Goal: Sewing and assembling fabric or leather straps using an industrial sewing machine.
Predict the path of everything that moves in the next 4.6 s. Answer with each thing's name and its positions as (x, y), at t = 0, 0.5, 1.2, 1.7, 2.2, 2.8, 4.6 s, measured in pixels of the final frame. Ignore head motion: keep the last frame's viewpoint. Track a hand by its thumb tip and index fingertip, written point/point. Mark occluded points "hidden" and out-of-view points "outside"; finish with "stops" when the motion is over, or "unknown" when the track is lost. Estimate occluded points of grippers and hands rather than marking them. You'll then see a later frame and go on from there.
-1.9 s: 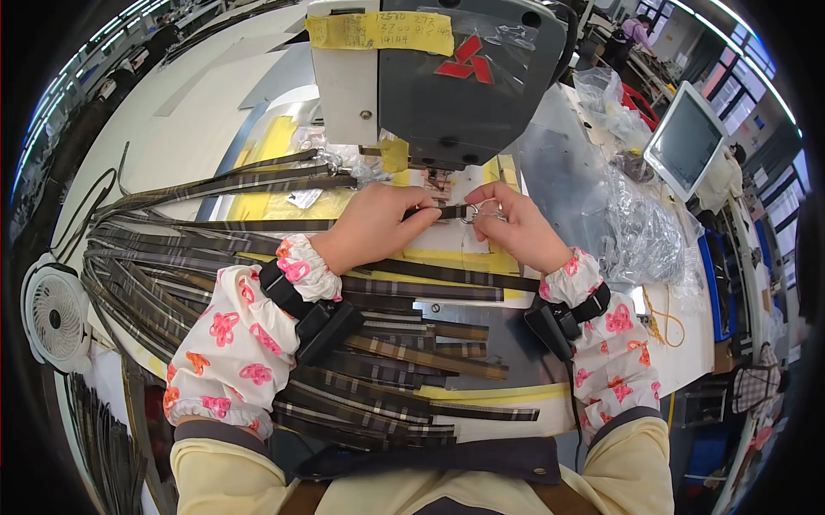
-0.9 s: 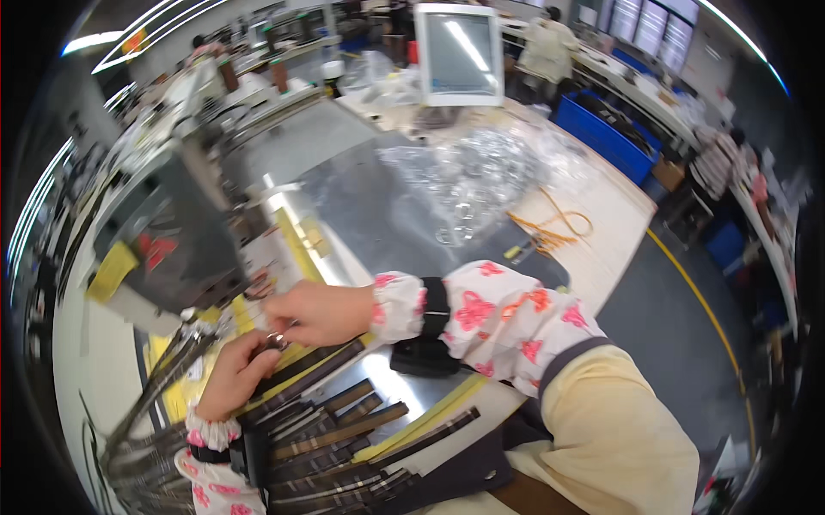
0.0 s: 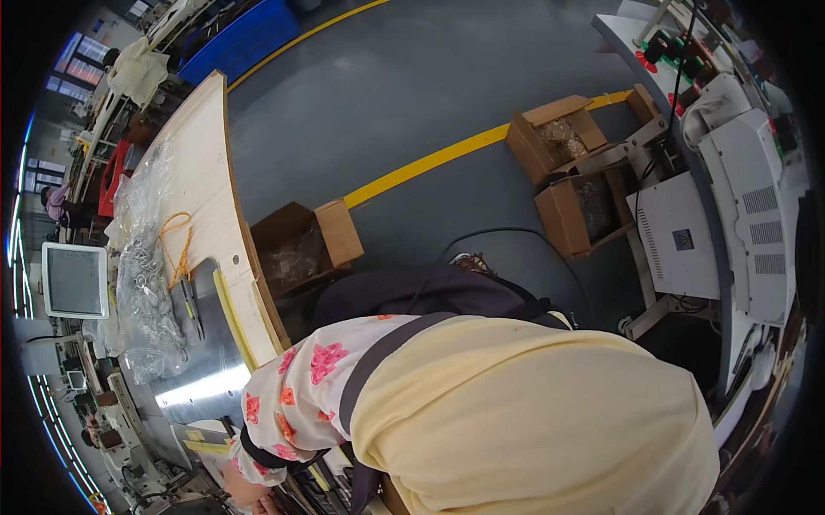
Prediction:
silver metal snap hook: hidden hidden (216, 458) (217, 449) (210, 454) (218, 452) (235, 464)
left hand: (264, 490)/(265, 484) (266, 485)/(271, 483) (259, 497)/(243, 488) (261, 498)/(245, 488) (262, 499)/(242, 487) (264, 499)/(246, 485) (254, 490)/(234, 477)
right hand: (227, 448)/(222, 445) (266, 485)/(263, 488) (224, 465)/(214, 463) (226, 457)/(218, 453) (226, 466)/(219, 459) (229, 459)/(221, 455) (232, 457)/(232, 464)

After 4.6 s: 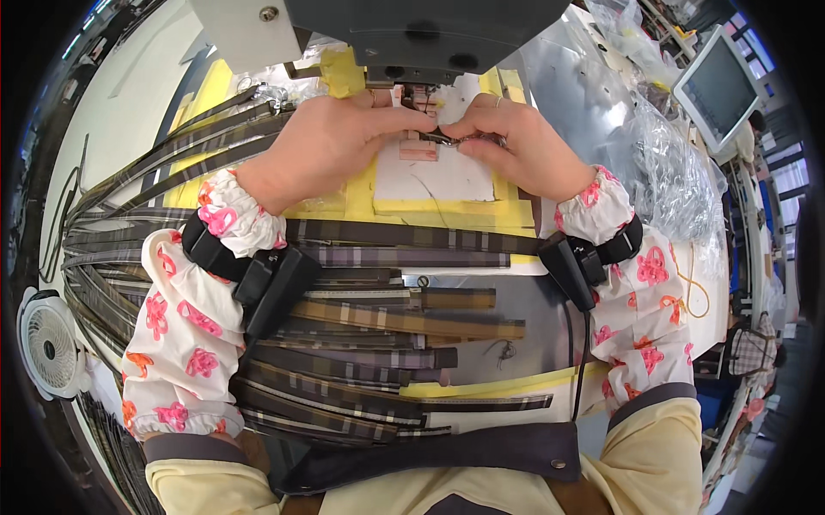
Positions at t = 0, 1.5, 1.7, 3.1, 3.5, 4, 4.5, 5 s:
dark olive plaid strap: (229, 157) (204, 160) (206, 153) (240, 124) (209, 142) stops
left hand: (379, 133)/(427, 121) (382, 170)/(409, 145) (365, 172)/(401, 141) (391, 160)/(422, 135) (378, 157)/(400, 135) (362, 159)/(389, 132) stops
right hand: (466, 148)/(448, 130) (479, 162)/(454, 143) (473, 160)/(446, 139) (500, 145)/(467, 128) (466, 159)/(440, 138) (456, 155)/(434, 132) stops

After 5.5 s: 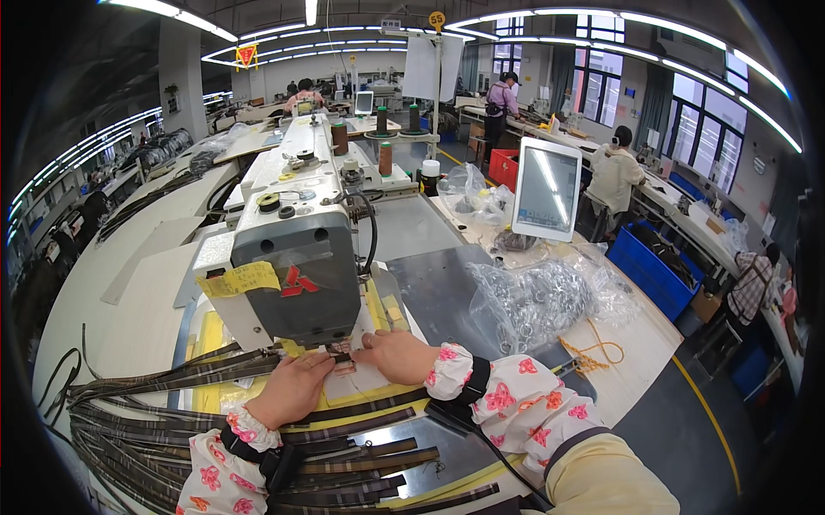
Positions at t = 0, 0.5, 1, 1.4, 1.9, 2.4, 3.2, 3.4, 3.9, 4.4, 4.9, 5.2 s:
dark olive plaid strap: (219, 375) (219, 378) (224, 377) (227, 394) (233, 382) (234, 376) stops
silver metal snap hook: hidden hidden hidden (353, 402) (361, 355) stops
left hand: (322, 379)/(330, 364) (321, 380)/(329, 365) (323, 369)/(336, 350) (331, 404)/(350, 389) (323, 372)/(336, 361) (321, 374)/(343, 357) (315, 377)/(332, 356) (317, 379)/(333, 356) (319, 376)/(334, 355) (318, 377)/(335, 356) (319, 379)/(334, 357) (321, 384)/(333, 360)
right hand: (379, 365)/(361, 358) (378, 368)/(359, 358) (376, 359)/(364, 352) (370, 398)/(361, 393) (373, 354)/(366, 354) (374, 357)/(367, 357) (382, 356)/(364, 353) (384, 358)/(365, 355) (385, 354)/(367, 352) (385, 358)/(366, 355) (391, 358)/(362, 353) (386, 362)/(367, 359)

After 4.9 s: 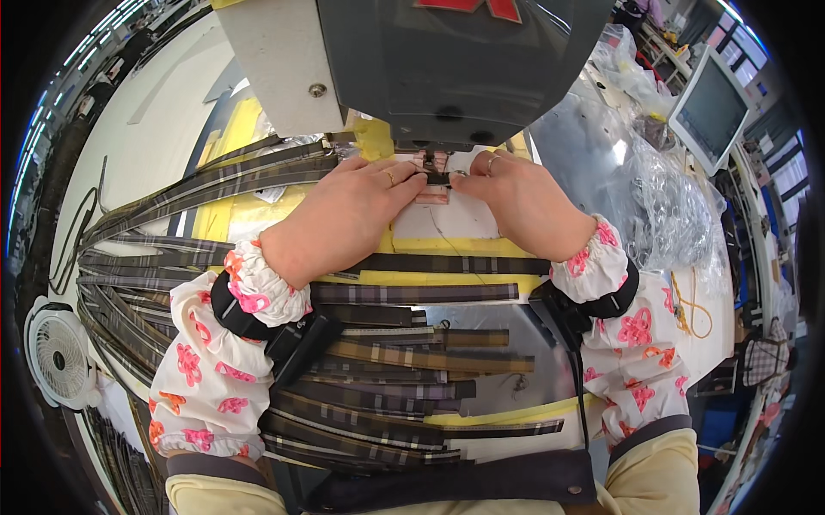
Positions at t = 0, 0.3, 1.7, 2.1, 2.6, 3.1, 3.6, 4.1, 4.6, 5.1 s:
dark olive plaid strap: (264, 178) (261, 186) (266, 177) (260, 180) (244, 183) (225, 200) (230, 181) stops
silver metal snap hook: (455, 178) (453, 183) (454, 176) (454, 179) (455, 178) (474, 189) (318, 164) (321, 170) stops
black plaid strap: (397, 263) (397, 263) (397, 263) (397, 263) (397, 263) (397, 263) (314, 233) (291, 250) (281, 265) (293, 303)
dark plaid strap with white stripes: hidden hidden hidden hidden hidden hidden (129, 251) (129, 251) (129, 251) (235, 240)
left hand: (388, 206)/(420, 178) (389, 214)/(418, 183) (391, 205)/(417, 178) (389, 209)/(415, 183) (388, 206)/(419, 182) (402, 210)/(435, 179) (238, 161)/(237, 153) (404, 272)/(414, 244) (438, 263)/(397, 261) (231, 258)/(231, 228)
right hand: (495, 202)/(459, 183) (490, 207)/(464, 193) (491, 200)/(465, 184) (495, 199)/(457, 183) (491, 194)/(459, 181) (485, 192)/(472, 187) (465, 261)/(458, 235) (477, 271)/(485, 252) (486, 272)/(492, 272) (472, 300)/(472, 297)

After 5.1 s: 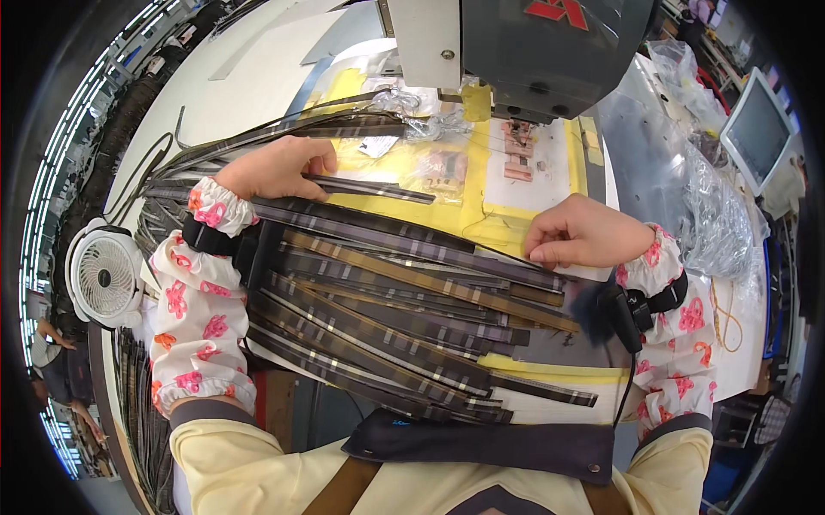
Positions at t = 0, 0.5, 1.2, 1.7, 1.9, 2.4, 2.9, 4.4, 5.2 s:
black plaid strap: (387, 224) (463, 229) stops
dark plaid strap with white stripes: (322, 183) (430, 207) (361, 175) (393, 199) (391, 200) (437, 217) stops
purple-grey plaid strap: hidden hidden hidden (184, 172) (192, 176) (329, 167) (341, 165) (355, 163) (366, 168)
silver metal snap hook: hidden hidden hidden hidden hidden hidden hidden (559, 175) (547, 159)
left hand: (320, 194)/(324, 169) (491, 237)/(497, 224) (507, 208)/(490, 190) (303, 167)/(304, 153) (314, 162)/(312, 152) (503, 198)/(515, 191) (533, 212)/(510, 207) (520, 157)/(530, 143) (523, 157)/(538, 138)
right hand: (536, 256)/(535, 257) (568, 236)/(559, 227) (562, 240)/(547, 219) (556, 247)/(541, 231) (555, 240)/(543, 228) (546, 222)/(535, 217) (691, 218)/(688, 212) (560, 181)/(575, 174) (552, 166)/(552, 161)

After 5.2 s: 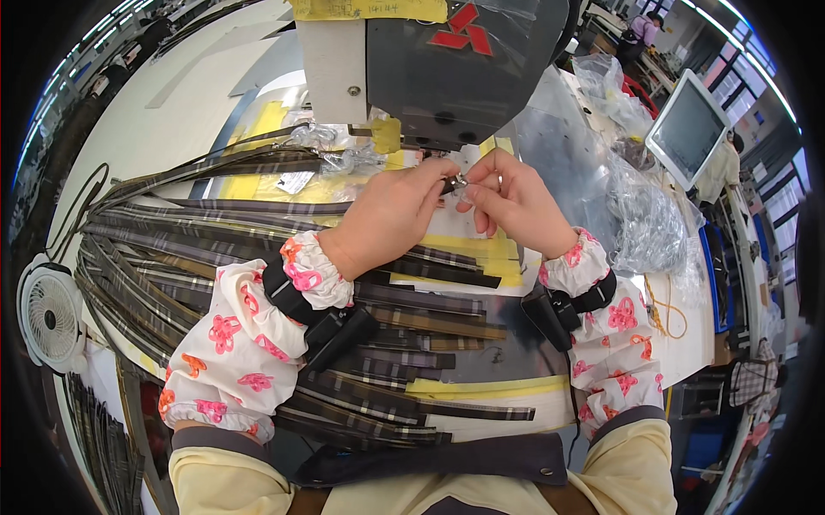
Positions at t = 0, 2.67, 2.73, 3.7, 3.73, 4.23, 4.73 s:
purple-grey plaid strap: (284, 207) (267, 193) (265, 187) (277, 180) stops
silver metal snap hook: (462, 185) (459, 178) (463, 179) (461, 187) (460, 186) (455, 195) (446, 192)
left hand: (437, 185)/(452, 166) (398, 192)/(421, 186) (392, 191)/(415, 189) (421, 198)/(438, 186) (425, 196)/(441, 182) (410, 195)/(436, 188) (394, 187)/(430, 187)
right hand: (466, 192)/(467, 186) (457, 191)/(460, 177) (456, 189)/(459, 177) (457, 197)/(458, 185) (458, 197)/(458, 185) (465, 205)/(454, 187) (466, 203)/(450, 189)

